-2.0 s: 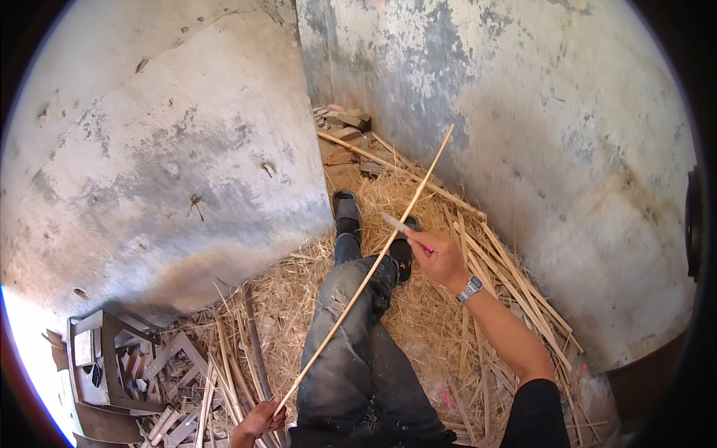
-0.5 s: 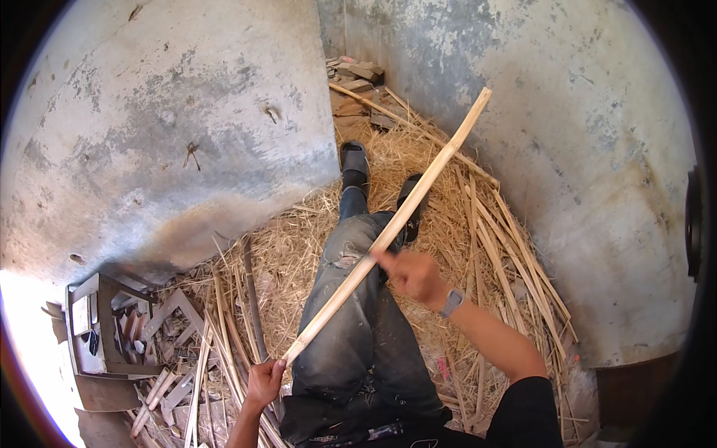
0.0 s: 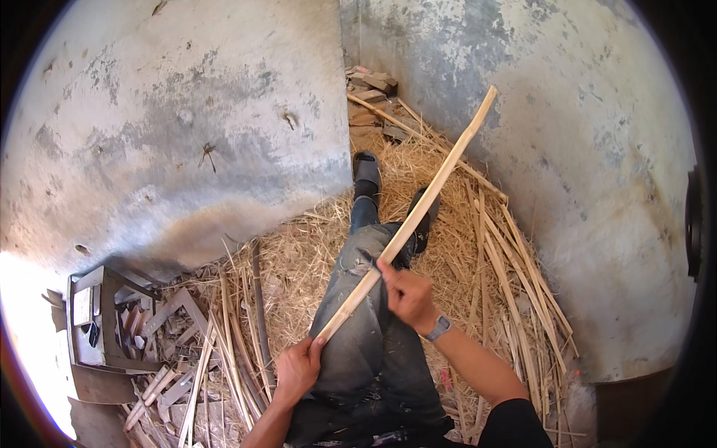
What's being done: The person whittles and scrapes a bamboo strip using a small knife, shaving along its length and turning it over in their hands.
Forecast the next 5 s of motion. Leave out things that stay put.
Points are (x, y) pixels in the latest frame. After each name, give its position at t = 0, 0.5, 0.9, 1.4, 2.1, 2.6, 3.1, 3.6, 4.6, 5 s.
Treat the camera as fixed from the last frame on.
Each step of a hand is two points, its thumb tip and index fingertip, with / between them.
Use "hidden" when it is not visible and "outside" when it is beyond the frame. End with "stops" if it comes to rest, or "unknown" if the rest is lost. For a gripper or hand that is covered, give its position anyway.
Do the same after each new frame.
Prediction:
long bamboo strip: (408, 227) (410, 230) (389, 254) (376, 270) (405, 222) (407, 215) (405, 223) (417, 233) (396, 251) (397, 249)
small knife with pink handle: (375, 263) (357, 298) (408, 258) (442, 210) (373, 246) (355, 273) (383, 231) (382, 273) (377, 266) (450, 192)
left hand: (320, 339)/(314, 351) (323, 343)/(313, 352) (283, 373)/(271, 380) (259, 387)/(249, 393) (320, 335)/(302, 344) (334, 325)/(317, 333) (323, 336)/(307, 347) (309, 344)/(305, 338) (271, 364)/(267, 366) (274, 363)/(269, 364)
right hand: (392, 277)/(382, 258) (377, 313)/(364, 296) (412, 275)/(397, 257) (446, 230)/(443, 209) (386, 260)/(383, 241) (375, 284)/(366, 266) (397, 250)/(393, 231) (392, 288)/(382, 270) (390, 281)/(381, 263) (447, 216)/(442, 221)

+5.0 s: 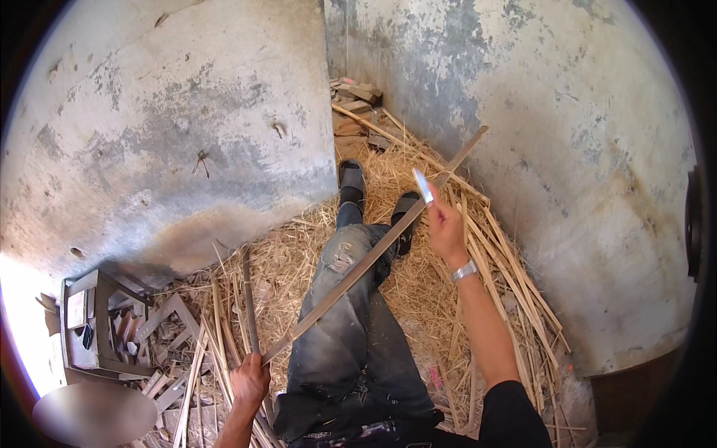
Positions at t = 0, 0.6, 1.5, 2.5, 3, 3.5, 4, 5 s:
long bamboo strip: (379, 249) (385, 240) (387, 215) (391, 213) (392, 215) (385, 215) (383, 218) (390, 222)
small knife with pink handle: (426, 192) (359, 264) (360, 250) (332, 295) (383, 215) (340, 271) (356, 260) (373, 238)
left hand: (263, 360)/(259, 361) (275, 349)/(269, 349) (307, 334)/(297, 334) (312, 333)/(302, 333) stops
right hand: (423, 214)/(419, 219) (376, 277)/(375, 283) (379, 262)/(373, 247) (354, 302)/(345, 287) (390, 236)/(387, 216) (362, 280)/(351, 263) (373, 266)/(374, 269) (384, 260)/(381, 240)

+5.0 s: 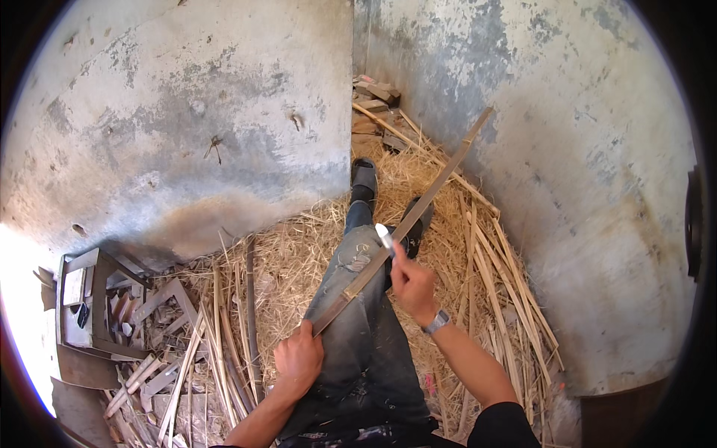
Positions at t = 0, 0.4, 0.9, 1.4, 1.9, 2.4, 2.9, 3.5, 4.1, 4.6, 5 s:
small knife with pink handle: (388, 241) (366, 281) (357, 281) (369, 257) (353, 274) (386, 245) (377, 272) (336, 292) (347, 299) (349, 286) (460, 207)
left hand: (318, 336)/(308, 333) (321, 334)/(310, 332) (318, 335)/(309, 334) (316, 336)/(306, 332) (318, 336)/(308, 332) (322, 335)/(311, 332) (321, 334)/(312, 332) (322, 337)/(312, 334) (322, 330)/(315, 337) (325, 323)/(319, 329) (322, 331)/(317, 338)
right hand: (396, 264)/(395, 244) (386, 286)/(381, 269) (369, 296)/(364, 276) (359, 274)/(375, 244) (373, 278)/(367, 262) (380, 271)/(375, 254) (367, 292)/(372, 262) (347, 304)/(342, 276) (366, 312)/(346, 296) (372, 296)/(347, 285) (451, 231)/(453, 210)

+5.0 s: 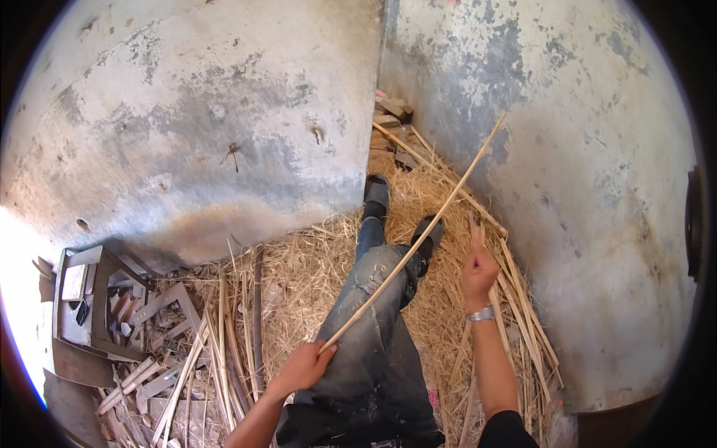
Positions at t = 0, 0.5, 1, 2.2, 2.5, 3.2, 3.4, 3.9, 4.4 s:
long bamboo strip: (419, 242) (418, 249) (417, 245) (415, 243) (414, 244) (385, 284) (380, 292) (362, 303) (377, 318)
small knife with pink handle: (474, 230) (445, 219) (363, 303) (361, 316) (454, 265) (458, 224) (480, 209) (493, 197) (438, 254)
left hand: (336, 346)/(329, 353) (325, 354)/(316, 359) (333, 352)/(325, 356) (328, 354)/(320, 355) (327, 353)/(319, 356) (261, 391)/(254, 395) (252, 397)/(244, 400) (232, 389)/(223, 388) (322, 379)/(321, 356)
right hand: (465, 252)/(468, 232) (446, 238)/(447, 215) (381, 321)/(372, 300) (361, 336)/(370, 293) (421, 282)/(444, 264) (420, 240)/(450, 229) (445, 219)/(474, 212) (471, 205)/(490, 196) (435, 265)/(446, 246)

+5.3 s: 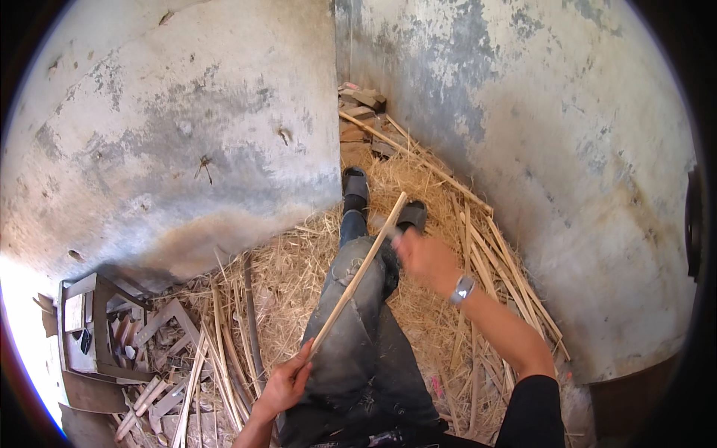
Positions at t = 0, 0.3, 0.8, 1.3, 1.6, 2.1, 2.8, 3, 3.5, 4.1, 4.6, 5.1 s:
small knife with pink handle: (393, 233) (400, 227) (383, 236) (403, 219) (403, 213) (371, 253) (373, 244) (400, 217) (414, 206) (392, 215) (402, 207) (414, 192)
left hand: (310, 366)/(308, 340) (308, 364)/(305, 338) (305, 364)/(302, 341) (304, 369)/(304, 347) (305, 368)/(306, 346) (304, 368)/(303, 346) (304, 369)/(303, 344) (305, 369)/(306, 343) (305, 371)/(307, 345) (302, 372)/(299, 350) stops
right hand: (389, 251)/(406, 253) (390, 247)/(408, 250) (397, 243)/(411, 247) (397, 243)/(413, 246) (398, 233)/(413, 238) (392, 247)/(408, 250) (390, 240)/(409, 247) (401, 234)/(418, 241) (412, 223)/(426, 231) (401, 227)/(414, 235) (408, 217)/(424, 231) (393, 205)/(421, 217)

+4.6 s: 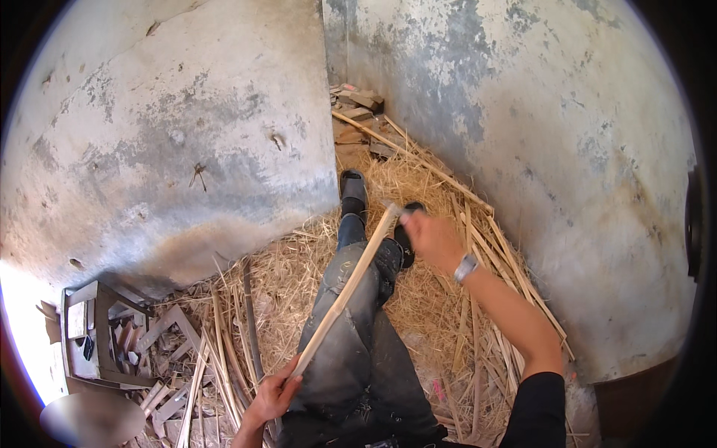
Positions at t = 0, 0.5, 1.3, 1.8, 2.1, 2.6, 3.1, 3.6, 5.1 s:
small knife with pink handle: (399, 212) (410, 197) (370, 241) (361, 247) (363, 242) (393, 216) (375, 235) (388, 248) (346, 296)
left hand: (298, 380)/(295, 359) (298, 378)/(296, 357) (300, 377)/(301, 352) (304, 376)/(304, 352) (302, 372)/(301, 348) (303, 372)/(302, 349) (302, 374)/(306, 351) (303, 376)/(312, 353) (310, 376)/(314, 351)
right hand: (405, 222)/(422, 236) (389, 210)/(418, 222) (389, 255)/(378, 234) (382, 262)/(370, 243) (384, 256)/(374, 238) (404, 235)/(397, 217) (390, 260)/(380, 239) (396, 267)/(392, 265) (365, 305)/(354, 292)

